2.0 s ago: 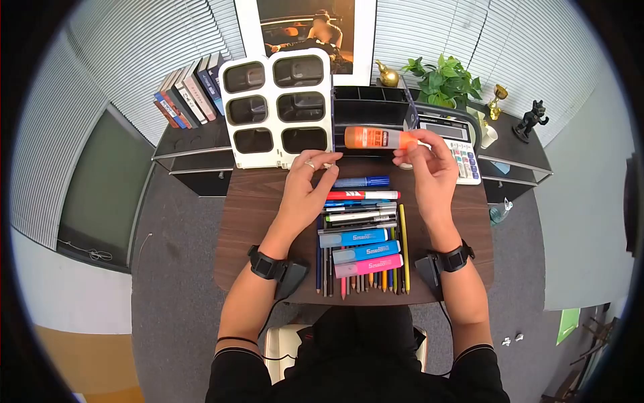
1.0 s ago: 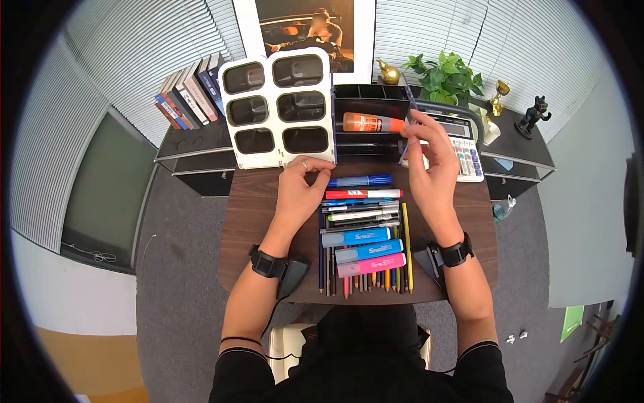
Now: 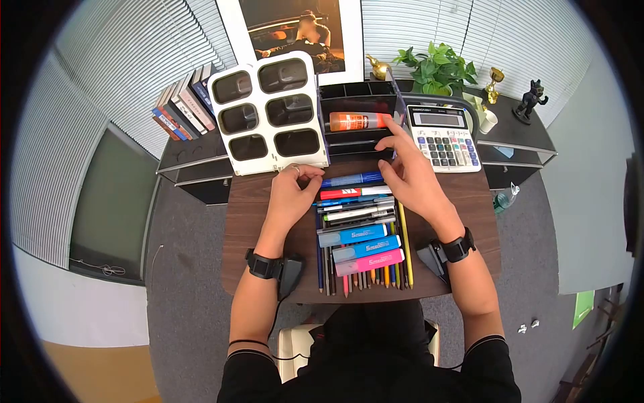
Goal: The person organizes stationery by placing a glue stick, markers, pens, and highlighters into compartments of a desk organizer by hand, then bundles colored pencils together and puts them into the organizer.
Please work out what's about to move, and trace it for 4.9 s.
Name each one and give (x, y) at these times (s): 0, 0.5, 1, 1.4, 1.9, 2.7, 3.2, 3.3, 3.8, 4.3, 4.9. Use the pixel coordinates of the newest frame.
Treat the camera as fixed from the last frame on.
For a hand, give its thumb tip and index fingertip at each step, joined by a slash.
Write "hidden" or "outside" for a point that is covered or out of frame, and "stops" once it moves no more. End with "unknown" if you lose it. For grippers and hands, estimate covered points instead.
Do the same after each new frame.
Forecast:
blue marker: (352, 179) (351, 180) (350, 179) (346, 179) (295, 163) (232, 129) (235, 126) stops
left hand: (318, 178)/(319, 172) (317, 186)/(316, 177) (313, 187)/(313, 179) (314, 189)/(313, 178) (276, 151)/(273, 144) (229, 146)/(214, 133) (233, 144)/(215, 133) (233, 146)/(211, 133) (320, 192)/(325, 180) (324, 202)/(329, 187) (324, 199)/(331, 187)
right hand: (384, 166)/(382, 149) (396, 166)/(392, 160) (396, 170)/(391, 166) (394, 174)/(391, 170) (395, 172)/(392, 170) (394, 173)/(391, 171) (393, 175)/(391, 173) (394, 176)/(391, 174) (394, 193)/(388, 180) (396, 196)/(388, 183) (385, 181)/(381, 174)

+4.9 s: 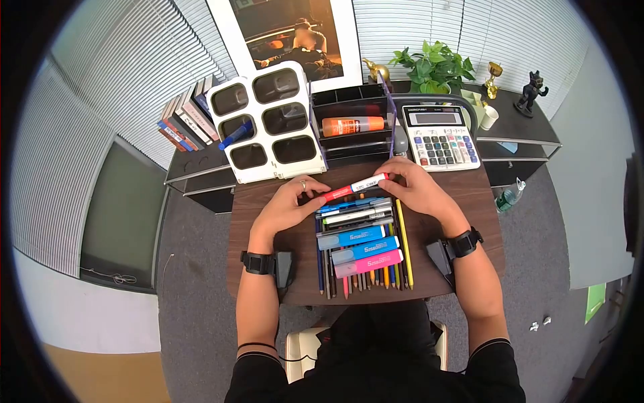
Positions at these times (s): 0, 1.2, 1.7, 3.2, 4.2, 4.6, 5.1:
red and white marker: (355, 186) (348, 172) (239, 157) (234, 138) stops
black marker: (353, 191) (353, 191) (353, 191) (353, 191) (346, 179) (243, 149) (237, 141)
left hand: (322, 203)/(329, 191) (315, 183)/(318, 171) (206, 172)/(208, 165) (305, 182)/(306, 174) (321, 188)/(323, 180) (209, 171)/(210, 171) (238, 155)/(218, 137)

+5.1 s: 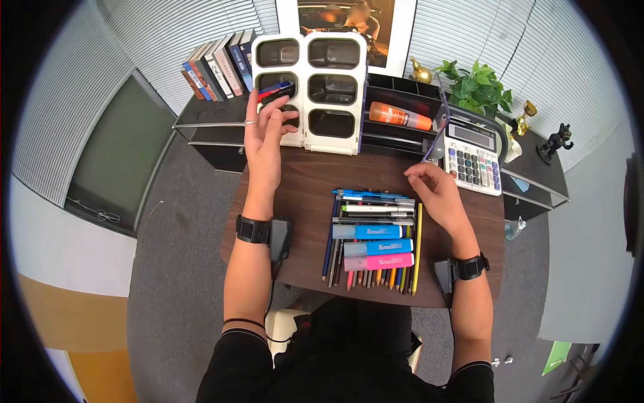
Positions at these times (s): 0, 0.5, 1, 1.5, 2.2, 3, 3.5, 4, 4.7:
light blue pen: (370, 194) (370, 194) (370, 194) (374, 195) (368, 179) (294, 102) (316, 98) (321, 96) (321, 96)
clear pen with black ink: (376, 200) (376, 200) (376, 200) (376, 200) (376, 200) (373, 201) (373, 201) (373, 200) (380, 165)
left hand: (276, 112)/(257, 88) (341, 167)/(345, 156) (347, 198)/(352, 185) (343, 203)/(351, 189) (350, 176)/(355, 171) (271, 114)/(278, 101) (309, 123)/(310, 94) (306, 123)/(308, 93) (357, 172)/(365, 158)
right hand: (411, 180)/(408, 175) (411, 182)/(408, 178) (409, 188)/(406, 181) (415, 204)/(405, 189) (413, 203)/(405, 188) (410, 201)/(405, 190) (410, 201)/(406, 191) (409, 202)/(404, 193) (420, 173)/(414, 166)

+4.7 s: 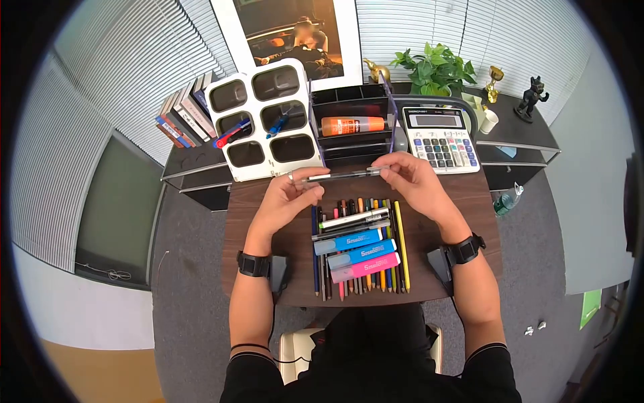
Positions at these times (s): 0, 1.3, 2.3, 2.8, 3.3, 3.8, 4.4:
clear pen with black ink: (344, 175) (272, 132) (282, 123) (280, 126) (280, 126) (280, 126) hidden
white pen with green end: (353, 218) (353, 218) (353, 218) (351, 215) (352, 206) (334, 179) (268, 140)
left hand: (321, 189)/(327, 173) (250, 154)/(257, 132) (276, 163)/(276, 134) (328, 208)/(332, 198) (332, 217)/(338, 201) (311, 180)/(318, 171) (255, 157)/(254, 141)
right hand: (382, 174)/(375, 168) (378, 186)/(374, 185) (379, 201)/(376, 196) (378, 203)/(378, 198) (379, 200)/(378, 194) (380, 180)/(380, 179) (377, 188)/(379, 189)

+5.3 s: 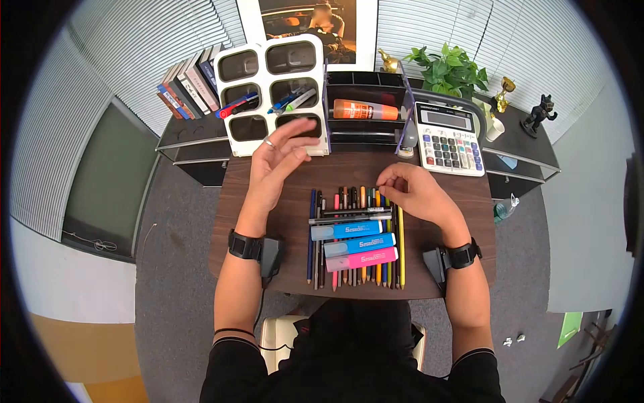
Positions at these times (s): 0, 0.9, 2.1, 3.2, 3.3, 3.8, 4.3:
black pen: (356, 211) (359, 197) (281, 116) hidden hidden hidden hidden
gray pen: (350, 219) (350, 219) (350, 219) (350, 219) (350, 219) (352, 214) (352, 173)
left hand: (302, 149)/(304, 118) (332, 193)/(339, 179) (246, 133)/(265, 115) (271, 137)/(285, 149) (274, 137)/(288, 149) (289, 141)/(299, 154) (326, 169)/(339, 168)
right hand: (384, 191)/(382, 186) (383, 202)/(378, 192) (380, 184)/(378, 178) (379, 202)/(377, 194) (378, 211)/(377, 202) (385, 215)/(383, 203) (380, 183)/(383, 176)

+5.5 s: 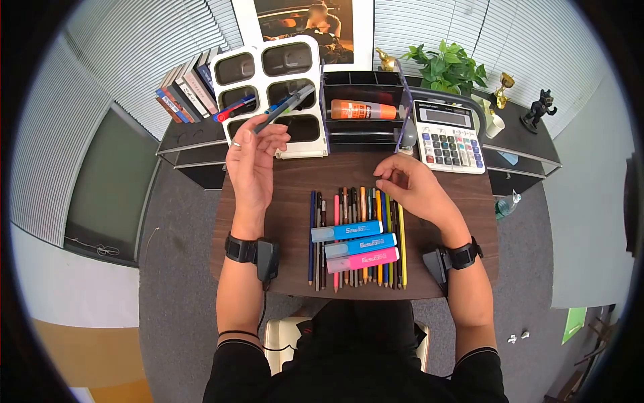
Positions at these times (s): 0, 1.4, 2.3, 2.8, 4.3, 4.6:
gray pen: (283, 108) (297, 109) (297, 104) (303, 105) stops
blue highlighter with gray cap: (347, 232) (347, 232) (347, 232) (347, 232) (348, 206) (350, 200)
left hand: (243, 132)/(264, 116) (288, 124)/(295, 109) (297, 121)/(295, 103) (300, 133)/(305, 113) (337, 201)/(340, 182) (329, 216)/(330, 195)
right hand: (380, 185)/(381, 176) (380, 186)/(380, 179) (379, 188)/(379, 181) (380, 188)/(379, 181) (377, 212)/(377, 196) (378, 206)/(378, 192)

